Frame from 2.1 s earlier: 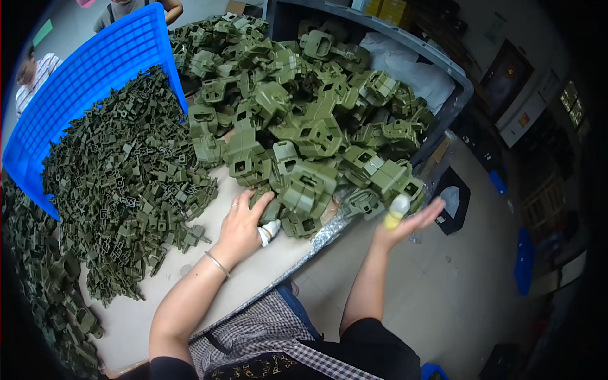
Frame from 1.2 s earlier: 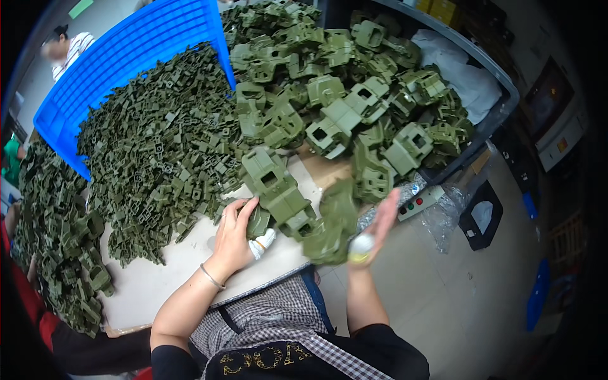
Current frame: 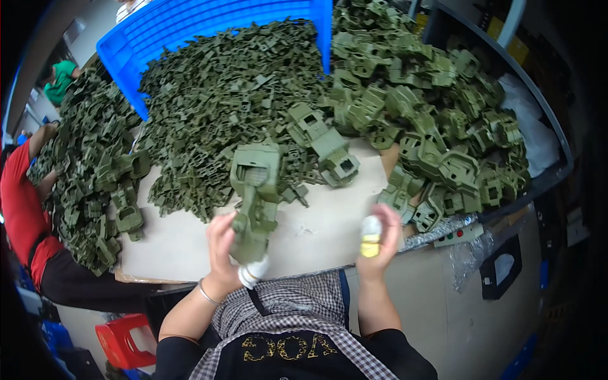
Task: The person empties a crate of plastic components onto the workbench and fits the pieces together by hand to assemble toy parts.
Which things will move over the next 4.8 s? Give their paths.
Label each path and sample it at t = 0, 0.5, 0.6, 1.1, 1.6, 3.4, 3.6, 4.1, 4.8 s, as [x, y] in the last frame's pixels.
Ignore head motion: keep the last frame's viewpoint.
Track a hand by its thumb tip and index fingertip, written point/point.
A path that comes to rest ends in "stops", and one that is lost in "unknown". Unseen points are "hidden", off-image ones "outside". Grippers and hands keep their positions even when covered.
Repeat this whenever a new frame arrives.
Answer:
green toy body half shell 1: [249, 199] [241, 258] [243, 263] [194, 283] [218, 287] [232, 315] [250, 313] [220, 261] [244, 242]
green toy body half shell 2: [264, 201] [247, 254] [251, 261] [296, 197] [330, 205] stops
small green connector 1: hidden hidden hidden hidden [283, 179] hidden hidden [233, 241] [261, 222]
small green connector 2: hidden hidden hidden hidden hidden [268, 220] [268, 220] [272, 227] [251, 282]
left hand: [266, 256]/[231, 224] [244, 269]/[236, 230] [250, 279]/[239, 239] [157, 266]/[177, 253] [180, 265]/[219, 262] [230, 293]/[247, 296] [241, 295]/[256, 297] [188, 278]/[222, 275] [233, 289]/[227, 269]
right hand: [363, 228]/[380, 204] [244, 268]/[246, 223] [239, 276]/[243, 229] [298, 219]/[301, 180] [280, 188]/[279, 177] [255, 302]/[254, 292] [259, 299]/[254, 288] [281, 235]/[267, 208] [259, 288]/[248, 276]

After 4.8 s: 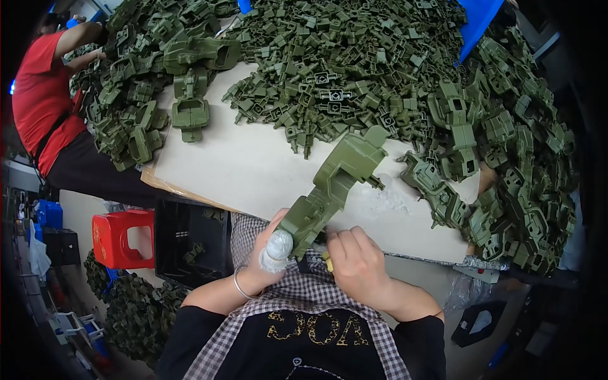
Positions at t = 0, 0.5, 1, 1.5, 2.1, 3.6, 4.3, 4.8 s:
green toy body half shell 1: [330, 190] [381, 232] [387, 236] [390, 224] [272, 195] [300, 184] [298, 167] [284, 190]
green toy body half shell 2: [434, 193] [434, 193] [434, 193] [434, 193] [434, 193] [326, 188] [323, 174] [296, 181]
small green connector 1: [373, 180] [419, 213] [426, 216] [428, 204] [278, 158] hidden hidden hidden
left hand: [308, 244]/[306, 216] [344, 271]/[335, 217] [351, 275]/[344, 225] [349, 258]/[345, 211] [234, 204]/[284, 178] [304, 193]/[322, 168] [312, 179]/[320, 163] [297, 203]/[306, 172]
right hand: [337, 252]/[334, 236] [344, 246]/[344, 226] [332, 251]/[331, 226] [325, 237]/[331, 214] [440, 220]/[467, 194] [323, 238]/[355, 185] [320, 220]/[359, 169] [328, 232]/[334, 184]

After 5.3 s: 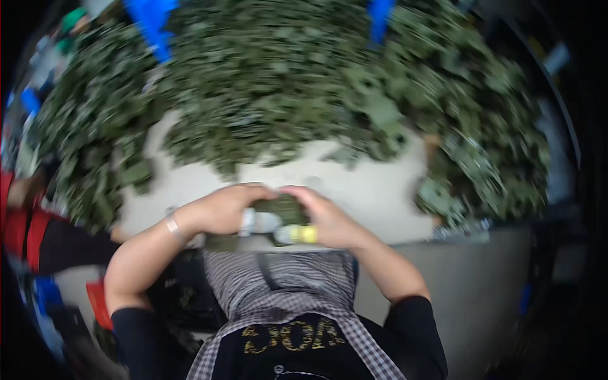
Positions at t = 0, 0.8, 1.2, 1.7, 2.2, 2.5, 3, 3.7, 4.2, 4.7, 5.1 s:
green toy body half shell 1: [266, 217] [294, 195] [303, 206] [255, 209] hidden hidden hidden hidden hidden hidden hidden
green toy body half shell 2: [277, 205] [303, 193] [317, 200] [268, 193] hidden hidden hidden hidden hidden hidden hidden
green toy body half shell 3: [377, 116] [377, 116] [377, 116] [377, 116] [390, 99] [274, 206] [270, 238] [235, 267] [236, 252] [282, 277] [287, 282]
green toy body half shell 4: [389, 111] [389, 111] [389, 111] [389, 111] [404, 95] [289, 191] [296, 232] [391, 188] stops
small green connector 3: hidden hidden hidden hidden hidden hidden [279, 158] [279, 158] [253, 219] hidden hidden
left hand: [264, 228]/[272, 199] [226, 211]/[227, 191] [248, 218]/[247, 195] [228, 221]/[220, 189] [124, 161]/[102, 151] [215, 210]/[230, 171] [285, 243]/[269, 201] [199, 237]/[250, 227] [214, 236]/[255, 226] [271, 277]/[276, 250] [286, 295]/[289, 270]
right hand: [285, 237]/[282, 191] [256, 217]/[255, 200] [273, 208]/[263, 181] [291, 222]/[286, 165] [395, 143]/[409, 117] [343, 206]/[320, 199] [277, 235]/[285, 191] [312, 180]/[312, 159] [280, 232]/[273, 219] [298, 268]/[293, 257] [302, 271]/[291, 261]

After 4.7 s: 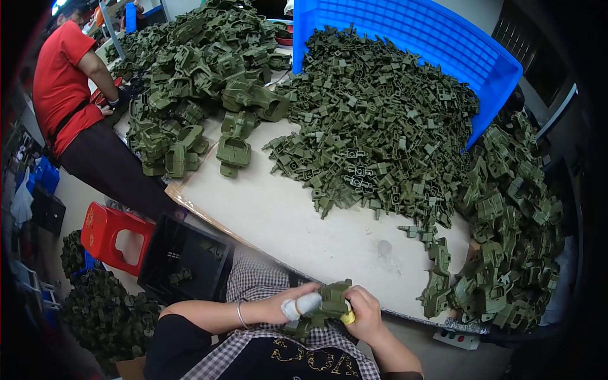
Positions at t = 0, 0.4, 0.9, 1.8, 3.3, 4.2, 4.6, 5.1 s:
green toy body half shell 3: [323, 309] [333, 314] [339, 264] [316, 220] [295, 235] [315, 228] [311, 236] [323, 235]
green toy body half shell 4: [437, 277] [437, 277] [437, 277] [437, 277] [437, 277] [347, 244] [336, 249] [342, 242]
left hand: [316, 305]/[326, 284] [326, 324]/[336, 305] [311, 282]/[325, 266] [296, 258]/[312, 244] [280, 247]/[301, 227] [304, 242]/[334, 215] [305, 241]/[331, 225] [330, 244]/[341, 229]
right hand: [339, 307]/[342, 296] [348, 309]/[346, 298] [367, 261]/[367, 250] [329, 284]/[331, 268] [424, 299]/[442, 288] [334, 290]/[379, 258] [324, 295]/[363, 257] [331, 289]/[366, 247]

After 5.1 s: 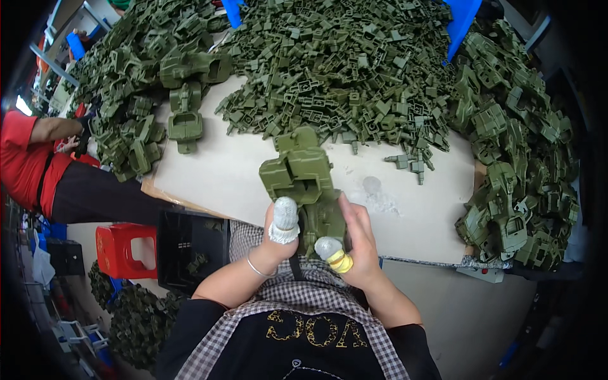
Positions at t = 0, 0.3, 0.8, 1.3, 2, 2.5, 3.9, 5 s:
green toy body half shell 3: [290, 190] [287, 188] [282, 186] [269, 192] [317, 200] [321, 204] [336, 201] hidden
green toy body half shell 4: [316, 192] [317, 192] [312, 188] [279, 184] [337, 188] [340, 193] [335, 189] hidden
left hand: [299, 198]/[312, 178] [286, 195]/[314, 171] [297, 195]/[306, 175] [275, 192]/[280, 162] [328, 195]/[334, 169] [333, 200]/[335, 179] [314, 212]/[318, 177] [271, 156]/[260, 114]
right hand: [318, 248]/[343, 192] [320, 249]/[345, 195] [312, 239]/[337, 188] [311, 234]/[346, 179] [342, 215]/[352, 174] [340, 218]/[348, 178] [333, 219]/[334, 175] [476, 133]/[508, 119]

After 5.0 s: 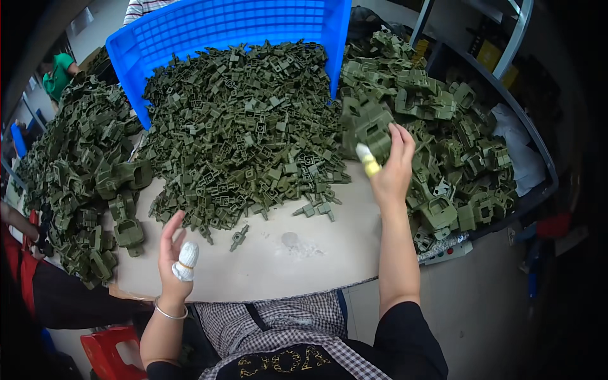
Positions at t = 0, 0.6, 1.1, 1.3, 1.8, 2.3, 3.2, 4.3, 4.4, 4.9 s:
green toy body half shell 5: [359, 130] [257, 296] [249, 287] [195, 286] [224, 309] [240, 296] [288, 323] [195, 279] [195, 276] [262, 274]
green toy body half shell 6: [374, 125] [269, 293] [263, 280] [347, 238] [347, 170] stops
small green connector 5: [309, 209] [309, 209] [309, 209] [309, 209] [303, 210] [256, 269] hidden [202, 254] [203, 247] hidden
small green connector 6: [238, 237] [238, 237] [238, 237] [238, 237] [238, 237] [238, 237] [238, 237] [239, 243] [253, 242] hidden
left hand: [195, 242]/[178, 211] [244, 270]/[257, 261] [235, 289]/[239, 268] [158, 277]/[173, 258] [190, 286]/[226, 275] [223, 281]/[252, 275] [284, 336]/[288, 315] [186, 306]/[212, 293] [184, 304]/[207, 289] [258, 319]/[235, 285]
right hand: [363, 154]/[387, 128] [264, 290]/[268, 235] [263, 296]/[268, 240] [331, 244]/[351, 194] [314, 215]/[310, 205] [273, 287]/[260, 276] [296, 314]/[290, 305] [253, 242]/[249, 229] [262, 250]/[260, 239] [266, 305]/[262, 300]

